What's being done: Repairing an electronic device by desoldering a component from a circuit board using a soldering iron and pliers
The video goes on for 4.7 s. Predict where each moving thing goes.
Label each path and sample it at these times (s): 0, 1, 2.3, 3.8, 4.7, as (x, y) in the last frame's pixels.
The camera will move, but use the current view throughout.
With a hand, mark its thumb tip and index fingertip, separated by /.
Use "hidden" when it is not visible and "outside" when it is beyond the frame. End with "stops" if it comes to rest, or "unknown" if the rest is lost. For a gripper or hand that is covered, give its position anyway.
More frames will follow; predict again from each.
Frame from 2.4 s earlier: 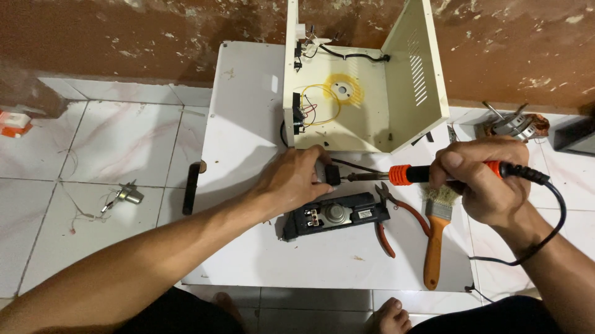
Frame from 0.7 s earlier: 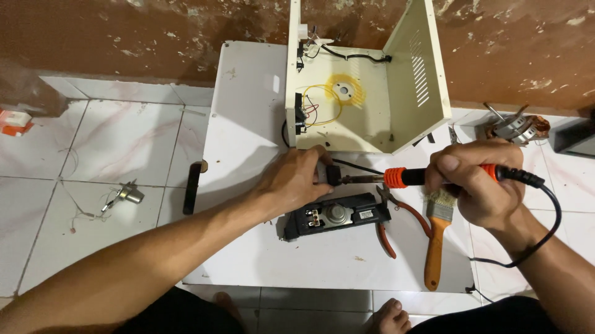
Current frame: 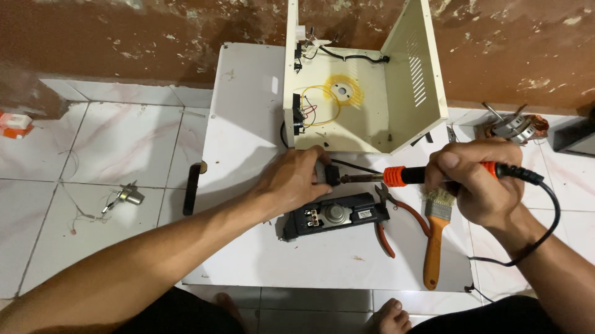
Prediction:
orange and black soldering iron: (412, 175) (418, 175) (418, 176) (483, 137) (467, 171)
small black box capacitor: (332, 174) (332, 175) (333, 174) (347, 154) (326, 186)
left hand: (329, 190)/(327, 165) (329, 190)/(327, 165) (330, 190)/(327, 166) (343, 177)/(343, 139) (317, 204)/(326, 175)
right hand: (444, 157)/(432, 187) (453, 156)/(436, 185) (447, 159)/(437, 188) (518, 149)/(494, 154) (487, 207)/(506, 189)

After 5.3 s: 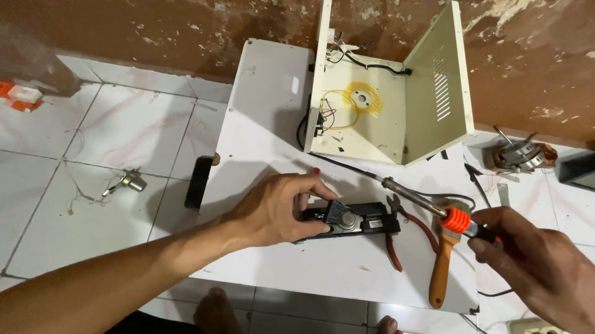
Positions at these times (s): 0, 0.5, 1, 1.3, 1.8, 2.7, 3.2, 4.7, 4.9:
orange and black soldering iron: (471, 229) (461, 248) (456, 241) (452, 241) (451, 243) (448, 249) (449, 247) stops
small black box capacitor: (335, 213) (340, 218) (342, 218) (341, 218) (341, 217) (344, 219) stops
left hand: (325, 229)/(333, 205) (332, 232)/(344, 206) (334, 231)/(344, 205) (335, 233)/(343, 207) (335, 232)/(343, 206) (334, 234)/(345, 208) stops
right hand: (476, 244)/(474, 231) (460, 259)/(454, 254) (454, 253)/(447, 244) (450, 252)/(440, 241) (448, 253)/(438, 244) (446, 260)/(433, 243) (447, 256)/(434, 246) (451, 251)/(446, 249) (452, 254)/(447, 254)

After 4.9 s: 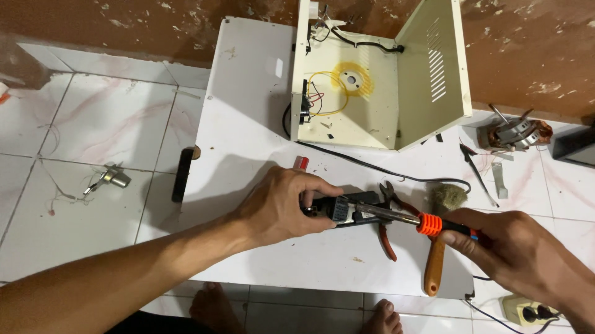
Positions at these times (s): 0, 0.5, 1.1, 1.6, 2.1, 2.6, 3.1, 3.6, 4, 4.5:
orange and black soldering iron: (448, 227) (447, 232) (447, 230) (447, 234) (446, 240) (469, 210) (477, 184) (457, 173) (444, 181) (451, 175)
small black box capacitor: (339, 209) (340, 209) (339, 209) (340, 209) (339, 209) (339, 208) (345, 198) (376, 186) (392, 187) (395, 175)
left hand: (332, 225)/(341, 199) (330, 223)/(340, 198) (331, 225)/(340, 199) (331, 227)/(340, 198) (331, 225)/(340, 198) (330, 223)/(342, 196) (337, 214)/(350, 187) (369, 203)/(381, 161) (379, 204)/(397, 165) (399, 200)/(390, 168)
right hand: (449, 238)/(444, 238) (444, 243)/(444, 244) (445, 241)/(439, 236) (445, 245)/(436, 239) (444, 251)/(427, 231) (466, 220)/(454, 217) (464, 189)/(471, 174) (422, 170)/(418, 195) (408, 191)/(416, 214) (412, 189)/(416, 203)

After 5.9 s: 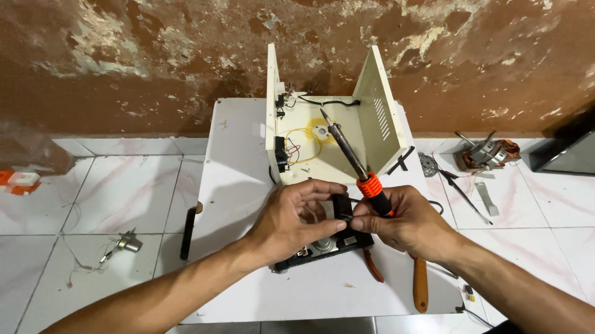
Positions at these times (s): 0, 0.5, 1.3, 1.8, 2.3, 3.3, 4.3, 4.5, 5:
orange and black soldering iron: (379, 201) (382, 201) (381, 183) (407, 188) (461, 198) (423, 206) stops
small black box capacitor: (342, 207) (342, 215) (310, 226) (306, 225) (318, 224) stops
left hand: (345, 230)/(345, 191) (340, 235)/(342, 196) (310, 232)/(312, 222) (306, 233)/(308, 224) (317, 229)/(322, 220) stops
right hand: (354, 227)/(356, 223) (358, 222)/(357, 223) (392, 211)/(393, 203) (417, 209)/(411, 182) (477, 187)/(484, 189) (453, 189)/(439, 196) (444, 187)/(435, 201) (440, 190)/(433, 200) (453, 184)/(437, 197)

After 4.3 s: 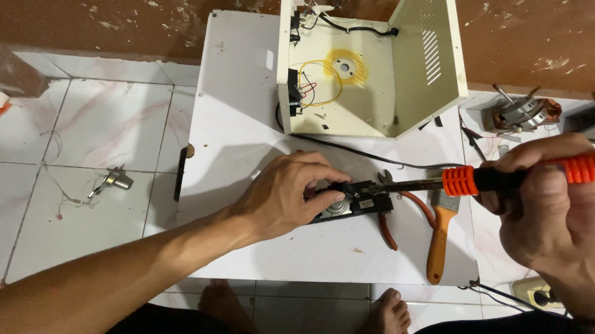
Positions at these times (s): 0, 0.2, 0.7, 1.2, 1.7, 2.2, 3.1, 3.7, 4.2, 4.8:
orange and black soldering iron: (488, 179) (488, 179) (487, 179) (517, 176) (511, 178) (524, 179) (518, 181) (495, 191) (490, 193) (489, 191)
small black box capacitor: (342, 189) (342, 189) (341, 188) (334, 191) (329, 192) (330, 166) (330, 188) (334, 196) stops
left hand: (341, 195)/(348, 183) (341, 195)/(347, 183) (342, 194)/(347, 183) (330, 199)/(338, 190) (322, 200)/(329, 192) (324, 168)/(315, 148) (327, 195)/(326, 188) (339, 204)/(337, 198) (335, 206)/(336, 199) (334, 204)/(336, 198)
right hand: (528, 158)/(506, 175) (523, 162)/(505, 174) (541, 155)/(506, 169) (591, 173)/(553, 170) (584, 180)/(541, 168) outside/(559, 175) outside/(554, 174) (565, 195)/(525, 183) (556, 194)/(521, 182) (553, 190)/(519, 180)

